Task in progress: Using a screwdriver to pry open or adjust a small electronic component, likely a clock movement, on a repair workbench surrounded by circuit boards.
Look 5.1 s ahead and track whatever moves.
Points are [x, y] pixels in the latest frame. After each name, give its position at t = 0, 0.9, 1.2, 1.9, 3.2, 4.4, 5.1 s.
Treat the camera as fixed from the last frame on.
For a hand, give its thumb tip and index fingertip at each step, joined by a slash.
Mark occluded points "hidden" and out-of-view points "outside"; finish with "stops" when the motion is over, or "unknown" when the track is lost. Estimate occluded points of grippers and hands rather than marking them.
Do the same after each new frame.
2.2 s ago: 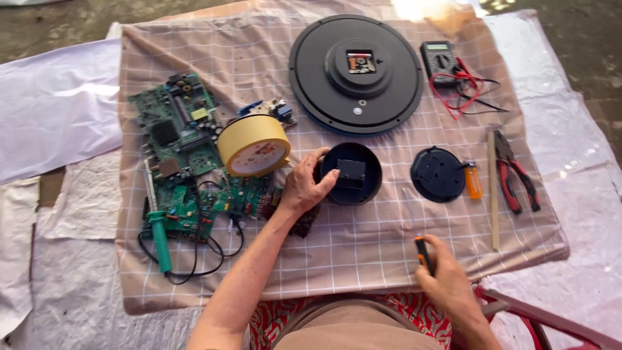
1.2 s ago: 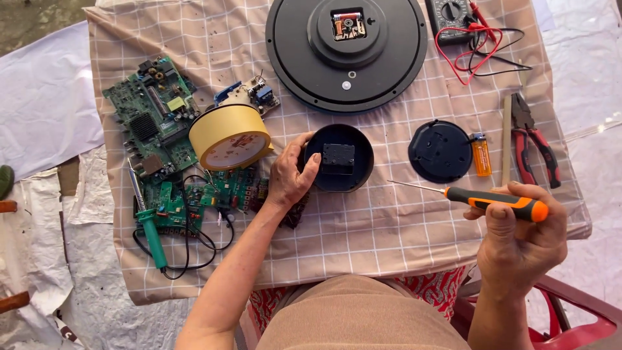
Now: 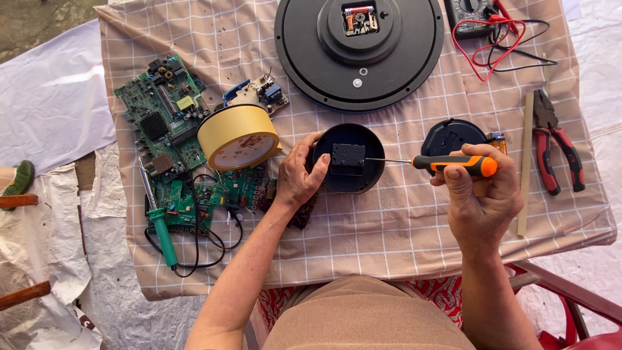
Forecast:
orange and black screwdriver: [430, 162] [427, 161] [421, 162] [410, 157] [411, 148] [417, 148] [411, 150]
right hand: [453, 166]/[466, 154] [452, 164]/[466, 151] [444, 163]/[458, 151] [423, 160]/[454, 135] [441, 151]/[466, 132] [450, 142]/[471, 132] [442, 150]/[463, 135]

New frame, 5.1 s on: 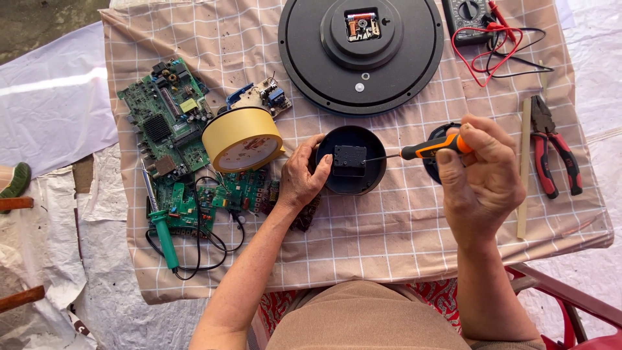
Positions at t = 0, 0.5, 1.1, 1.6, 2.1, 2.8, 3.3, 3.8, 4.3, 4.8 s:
right hand: [446, 152]/[467, 137] [446, 151]/[477, 135] [432, 155]/[471, 137] [445, 148]/[476, 139] [442, 152]/[475, 140] [446, 149]/[473, 133] [446, 150]/[466, 136] [449, 150]/[480, 135] [451, 150]/[471, 135] [456, 145]/[477, 130]

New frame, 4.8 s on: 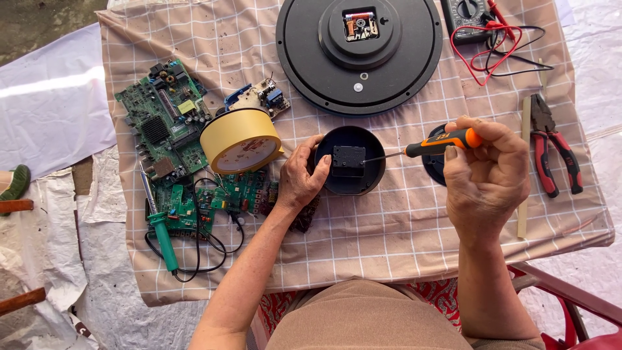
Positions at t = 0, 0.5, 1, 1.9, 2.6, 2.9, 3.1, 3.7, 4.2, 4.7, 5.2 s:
right hand: [455, 145]/[477, 130] [445, 148]/[470, 132] [437, 157]/[468, 140] [431, 161]/[463, 141] [447, 152]/[465, 135] [452, 156]/[465, 128] [439, 153]/[460, 135] [442, 153]/[465, 137] [438, 159]/[464, 142] [438, 161]/[468, 147] [440, 156]/[461, 141]

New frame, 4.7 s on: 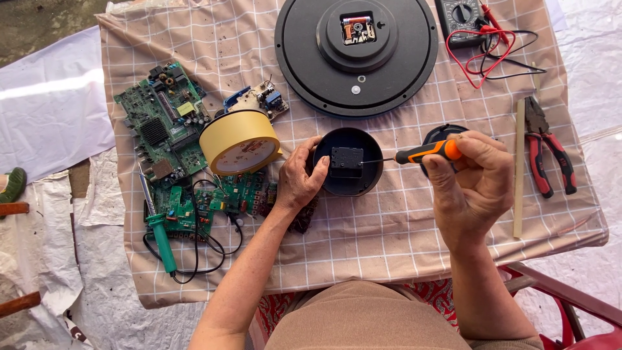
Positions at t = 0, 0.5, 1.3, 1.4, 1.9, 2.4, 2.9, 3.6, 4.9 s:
right hand: [434, 161]/[463, 147] [436, 156]/[456, 142] [444, 152]/[471, 141] [437, 157]/[466, 140] [432, 164]/[459, 146] [435, 164]/[448, 135] [411, 169]/[450, 149] [413, 175]/[444, 158] [420, 173]/[449, 152]

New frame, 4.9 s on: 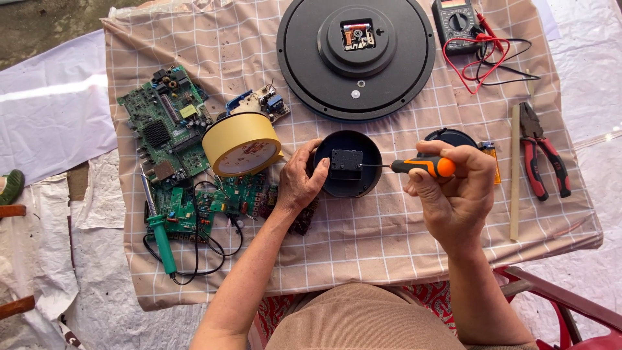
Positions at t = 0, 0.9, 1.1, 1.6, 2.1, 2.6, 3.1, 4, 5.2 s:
right hand: [418, 173]/[446, 153] [414, 178]/[430, 156] [421, 177]/[427, 150] [411, 178]/[425, 155] [411, 174]/[440, 154] [412, 177]/[441, 158] [413, 175]/[437, 149] stops

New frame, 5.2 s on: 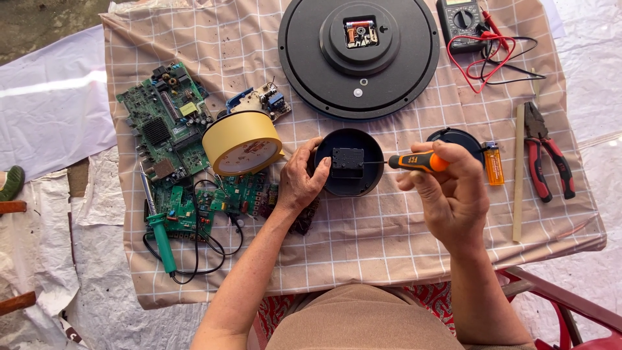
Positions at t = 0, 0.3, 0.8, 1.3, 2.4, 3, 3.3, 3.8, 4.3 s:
right hand: [420, 173]/[441, 148] [414, 178]/[443, 152] [413, 179]/[447, 152] [401, 179]/[429, 153] [398, 174]/[419, 149] [414, 170]/[447, 149] [404, 172]/[422, 144] [395, 164]/[419, 140] [390, 165]/[414, 140]

